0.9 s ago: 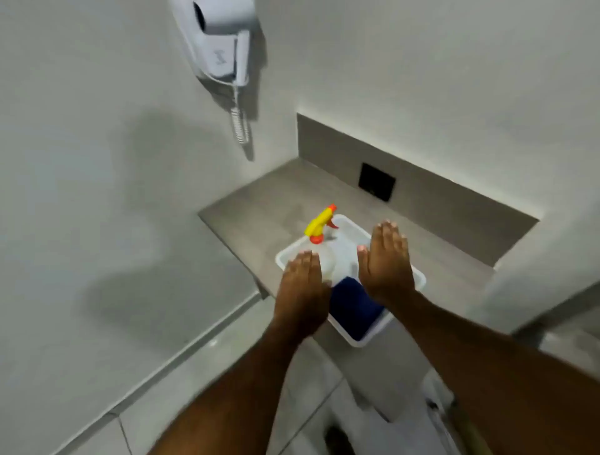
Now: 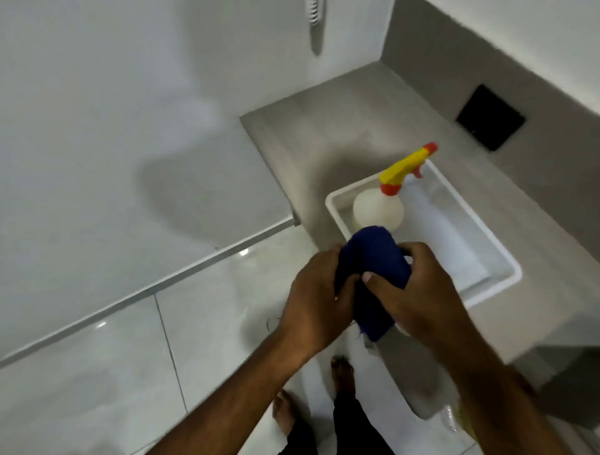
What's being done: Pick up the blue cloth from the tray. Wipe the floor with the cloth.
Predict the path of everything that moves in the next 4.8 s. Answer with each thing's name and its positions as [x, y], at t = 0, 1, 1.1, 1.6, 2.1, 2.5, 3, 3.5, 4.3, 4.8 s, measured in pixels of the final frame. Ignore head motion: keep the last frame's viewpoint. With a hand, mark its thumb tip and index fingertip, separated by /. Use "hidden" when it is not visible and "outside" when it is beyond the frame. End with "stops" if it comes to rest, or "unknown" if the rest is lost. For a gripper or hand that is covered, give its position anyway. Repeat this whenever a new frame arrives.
blue cloth: [373, 277] [298, 332] [286, 325] [262, 308] [290, 340] [296, 339] [293, 327] [265, 317] [306, 311] [297, 331]
left hand: [357, 272]/[352, 250] [255, 341]/[243, 331] [254, 341]/[242, 331] [252, 341]/[242, 331] [259, 335]/[248, 325] [265, 331]/[255, 321] [265, 332]/[254, 321] [247, 343]/[236, 333] [247, 344]/[236, 334] [277, 341]/[271, 341]
right hand: [362, 273]/[389, 247] [293, 336]/[296, 321] [280, 332]/[281, 316] [260, 318]/[255, 303] [287, 349]/[278, 336] [294, 346]/[284, 332] [295, 330]/[284, 321] [260, 325]/[257, 310] [299, 318]/[296, 303] [291, 339]/[290, 321]

